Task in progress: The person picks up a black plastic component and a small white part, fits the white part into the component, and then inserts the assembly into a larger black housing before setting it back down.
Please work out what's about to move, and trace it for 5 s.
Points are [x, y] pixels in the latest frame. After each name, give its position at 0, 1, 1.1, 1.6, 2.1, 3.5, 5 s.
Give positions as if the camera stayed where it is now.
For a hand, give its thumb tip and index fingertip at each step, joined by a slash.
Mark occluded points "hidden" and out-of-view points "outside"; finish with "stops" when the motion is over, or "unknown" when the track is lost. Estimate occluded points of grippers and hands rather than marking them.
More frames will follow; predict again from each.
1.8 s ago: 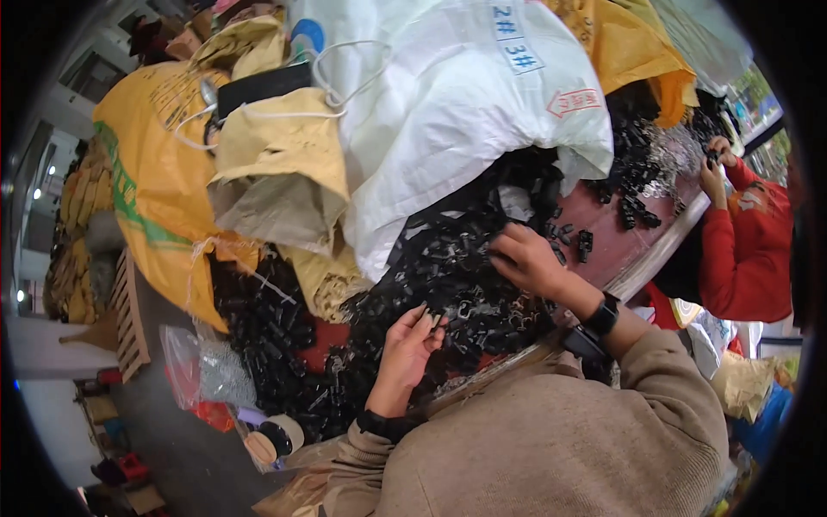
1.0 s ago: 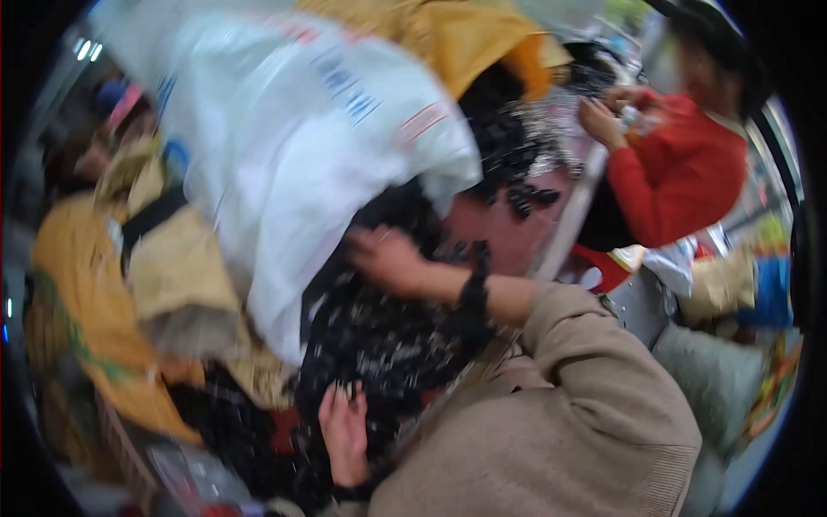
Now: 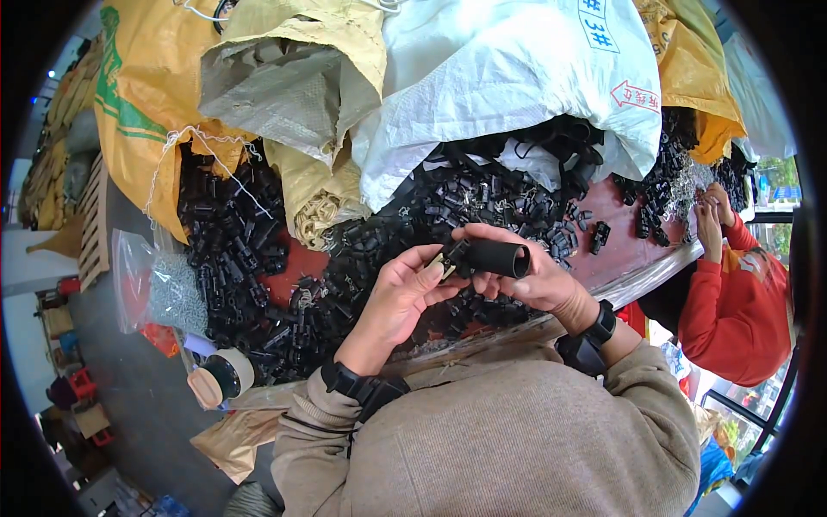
large black tubular housing: [496, 257] [483, 288] [480, 290] [471, 286] [458, 284] [471, 315] hidden
black plastic component with cream insert: [448, 260] [448, 289] [445, 290] [439, 285] [430, 282] hidden hidden
left hand: [440, 264]/[450, 248] [454, 295]/[453, 282] [452, 296]/[451, 285] [449, 288]/[448, 281] [443, 298]/[435, 259] [435, 238]/[455, 195] [282, 245]/[270, 233]
right hand: [505, 271]/[474, 248] [483, 309]/[475, 267] [481, 310]/[474, 271] [469, 306]/[463, 267] [463, 305]/[457, 268] [474, 332]/[453, 297] [580, 330]/[580, 316]

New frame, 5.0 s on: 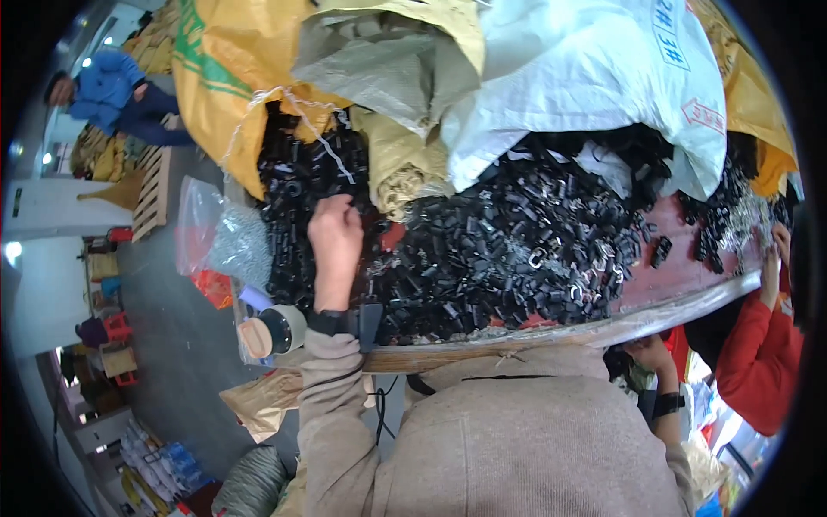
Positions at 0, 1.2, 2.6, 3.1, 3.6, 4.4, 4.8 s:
small black plastic component: hidden [419, 221] [538, 250] [537, 249] [526, 234] [528, 238] [546, 259]
left hand: [360, 212]/[350, 199] [419, 232]/[418, 207] [552, 274]/[550, 258] [551, 261]/[547, 227] [543, 246]/[533, 229] [539, 247]/[544, 242] [541, 233]/[552, 241]
right hand: [627, 347]/[629, 333] [565, 267]/[568, 260] [555, 248]/[543, 230] [550, 245]/[537, 240] [557, 238]/[544, 233] [554, 250]/[551, 252] [557, 259]/[552, 251]

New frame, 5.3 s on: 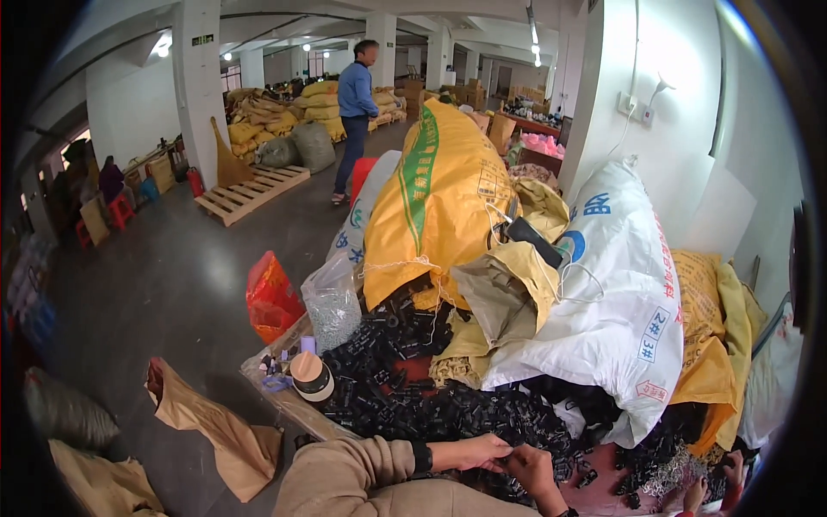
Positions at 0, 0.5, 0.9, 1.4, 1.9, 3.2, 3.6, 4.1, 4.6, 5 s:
small black plastic component: [504, 459] [499, 478] [491, 494] [489, 481] [489, 479] [503, 433] [504, 429] [498, 426] [503, 425] [508, 435]
left hand: [513, 447]/[515, 458] [505, 473]/[510, 479] [499, 482]/[503, 486] [494, 471]/[497, 476] [496, 468]/[499, 474] [503, 424]/[508, 430] [501, 420]/[508, 426] [494, 419]/[501, 424] [498, 415]/[503, 422] [504, 426]/[510, 432]
right hand: [511, 460]/[513, 457] [503, 480]/[507, 478] [497, 493]/[500, 491] [493, 482]/[495, 481] [498, 475]/[497, 473] [528, 446]/[533, 445] [523, 460]/[529, 449] [512, 467]/[521, 458] [513, 465]/[523, 460] [528, 443]/[525, 448]

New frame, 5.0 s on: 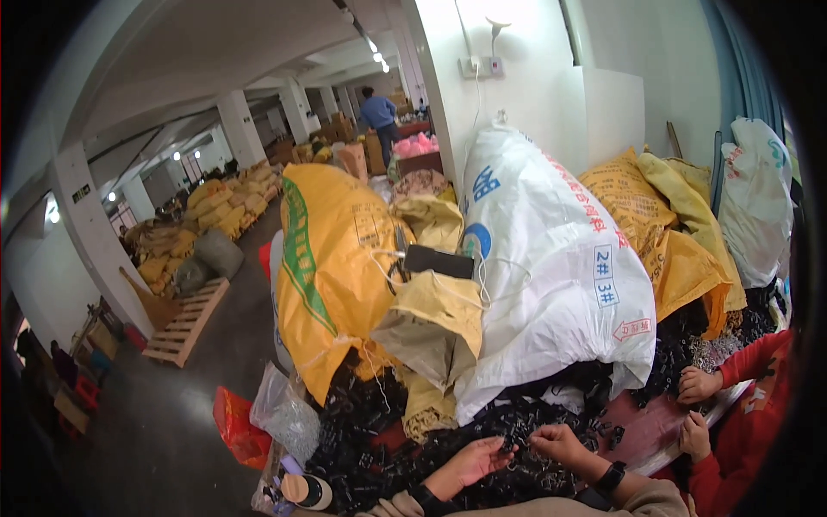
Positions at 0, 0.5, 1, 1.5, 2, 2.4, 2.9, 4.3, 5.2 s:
right hand: [532, 441]/[532, 445] [523, 441]/[525, 449] [517, 443]/[520, 444] [523, 441]/[523, 443] [523, 441]/[522, 449] [523, 428]/[523, 437] [519, 449]/[523, 448] [516, 465]/[508, 451] [513, 466]/[506, 452]

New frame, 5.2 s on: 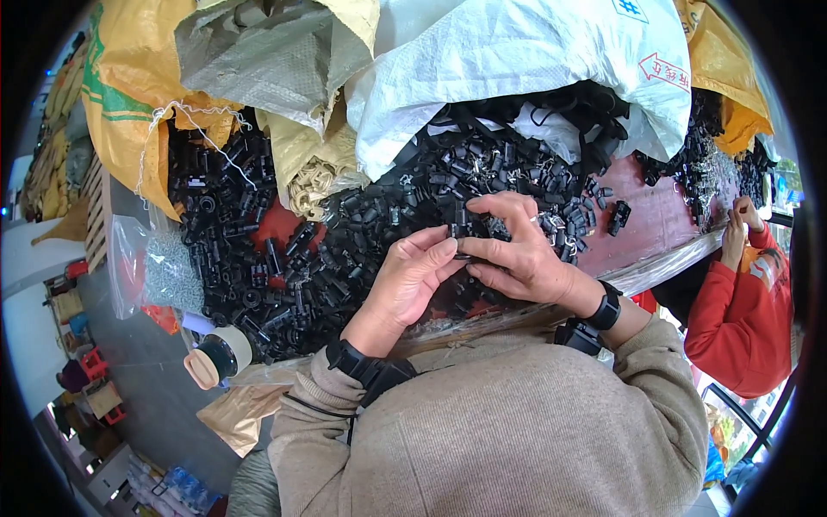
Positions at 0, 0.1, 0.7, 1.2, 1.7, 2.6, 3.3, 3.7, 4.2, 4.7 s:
small black plastic component: [459, 225] [459, 223] [460, 228] [464, 237] [456, 231] [465, 241] [464, 237] [467, 239] [461, 244] [427, 256]
right hand: [480, 264]/[466, 245] [479, 265]/[467, 244] [480, 269]/[465, 246] [486, 245]/[489, 242] [495, 235]/[500, 241] [483, 258]/[485, 252] [479, 255]/[486, 249] [469, 248]/[485, 233] [490, 217]/[489, 188] [392, 63]/[347, 0]

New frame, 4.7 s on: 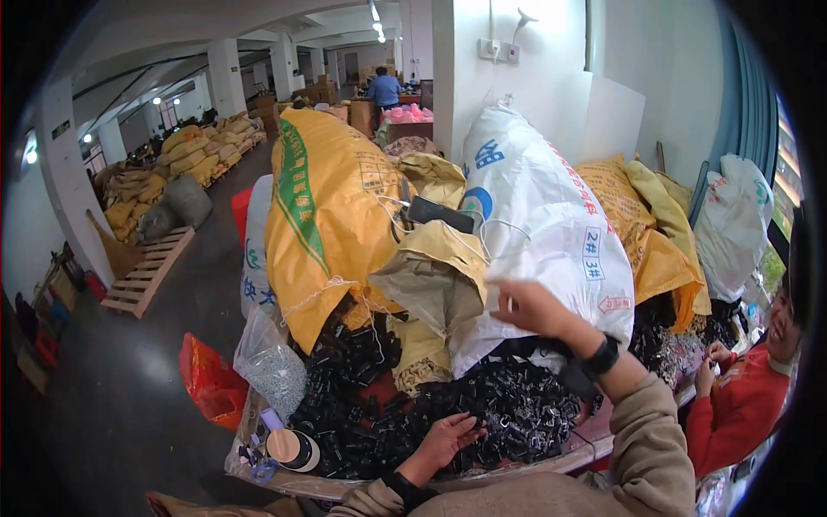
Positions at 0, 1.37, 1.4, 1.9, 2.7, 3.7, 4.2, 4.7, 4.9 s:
small black plastic component: hidden [400, 403] [400, 402] [406, 409] [440, 406] [427, 396] [430, 389] [481, 383] [479, 382]
left hand: [470, 419]/[477, 418] [404, 412]/[398, 399] [402, 411]/[396, 397] [404, 418]/[398, 404] [439, 418]/[434, 406] [428, 403]/[422, 390] [423, 400]/[427, 391] [472, 384]/[478, 383] [467, 381]/[473, 375]
right hand: [497, 313]/[488, 285] [537, 422]/[534, 410] [537, 422]/[534, 411] [528, 424]/[528, 417] [516, 426]/[513, 413] [529, 407]/[528, 397] [490, 413]/[494, 401] [497, 394]/[498, 390] [500, 386]/[500, 384]

